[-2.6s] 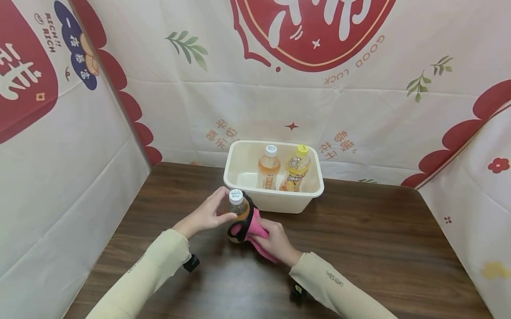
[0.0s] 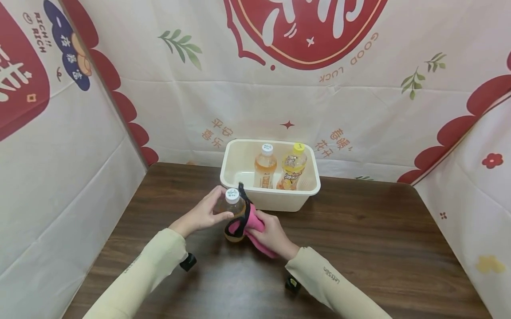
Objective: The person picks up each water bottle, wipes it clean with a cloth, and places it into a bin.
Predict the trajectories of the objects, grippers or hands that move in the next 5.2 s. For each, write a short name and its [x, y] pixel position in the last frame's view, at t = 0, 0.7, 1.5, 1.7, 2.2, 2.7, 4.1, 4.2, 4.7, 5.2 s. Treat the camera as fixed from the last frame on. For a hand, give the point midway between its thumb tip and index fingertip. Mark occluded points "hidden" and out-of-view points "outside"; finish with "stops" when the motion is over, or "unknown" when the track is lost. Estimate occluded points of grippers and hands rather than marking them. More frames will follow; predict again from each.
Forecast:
pink cloth with black trim: [250, 224] [254, 231] [317, 225] [327, 227] [332, 235] [334, 237] [341, 241] stops
right hand: [255, 224] [258, 230] [324, 229] [336, 229] [340, 239] [335, 236] [349, 204] [341, 200] [323, 191] [319, 194]

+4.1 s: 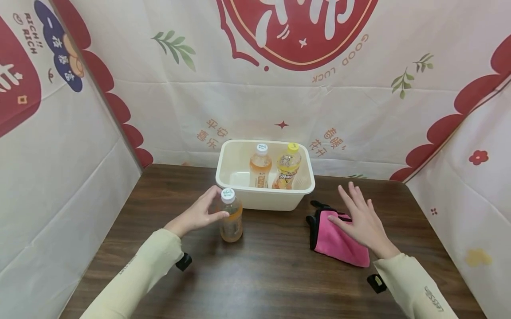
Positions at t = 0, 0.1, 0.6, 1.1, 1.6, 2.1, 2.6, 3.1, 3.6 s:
white-capped bottle of amber drink: [231, 216] [230, 216] [231, 216] [230, 217] [225, 206] [217, 149] [228, 147] [233, 159] [237, 166]
left hand: [236, 206] [236, 206] [236, 205] [236, 206] [230, 185] [220, 128] [237, 129] [243, 143] [248, 152]
right hand: [342, 202] [335, 198] [318, 189] [314, 193] stops

